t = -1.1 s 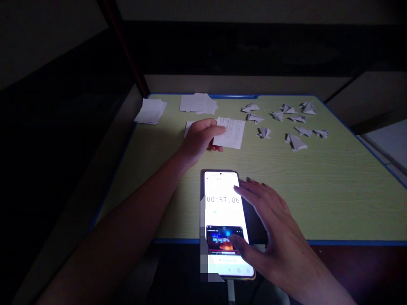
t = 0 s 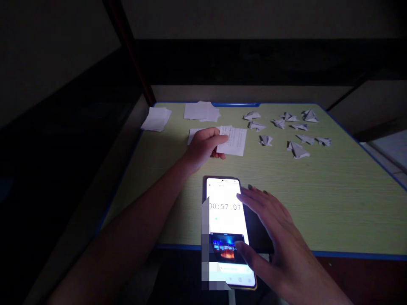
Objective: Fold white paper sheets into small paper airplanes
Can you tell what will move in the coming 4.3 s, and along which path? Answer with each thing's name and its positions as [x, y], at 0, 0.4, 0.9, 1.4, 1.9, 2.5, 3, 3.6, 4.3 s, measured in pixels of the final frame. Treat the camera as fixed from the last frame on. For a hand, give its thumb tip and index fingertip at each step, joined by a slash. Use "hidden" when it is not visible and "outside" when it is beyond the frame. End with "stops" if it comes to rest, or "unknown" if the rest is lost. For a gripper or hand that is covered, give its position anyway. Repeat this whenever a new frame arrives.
small white paper sheet with writing: [231, 141] [231, 141] [233, 140] [228, 131] [229, 133] [228, 134] [227, 134] [228, 133] [230, 130]
left hand: [228, 138]/[223, 144] [229, 139]/[222, 144] [230, 138]/[224, 144] [224, 130]/[217, 139] [225, 131]/[219, 139] [225, 131]/[219, 140] [224, 132]/[218, 141] [224, 132]/[218, 141] [226, 135]/[219, 144]
right hand: [241, 237]/[239, 198] [240, 236]/[237, 197] [242, 237]/[241, 198] [242, 120]/[247, 130] [239, 122]/[245, 144] [239, 127]/[242, 143] [238, 129]/[240, 141] [238, 130]/[240, 142] [242, 125]/[242, 141]

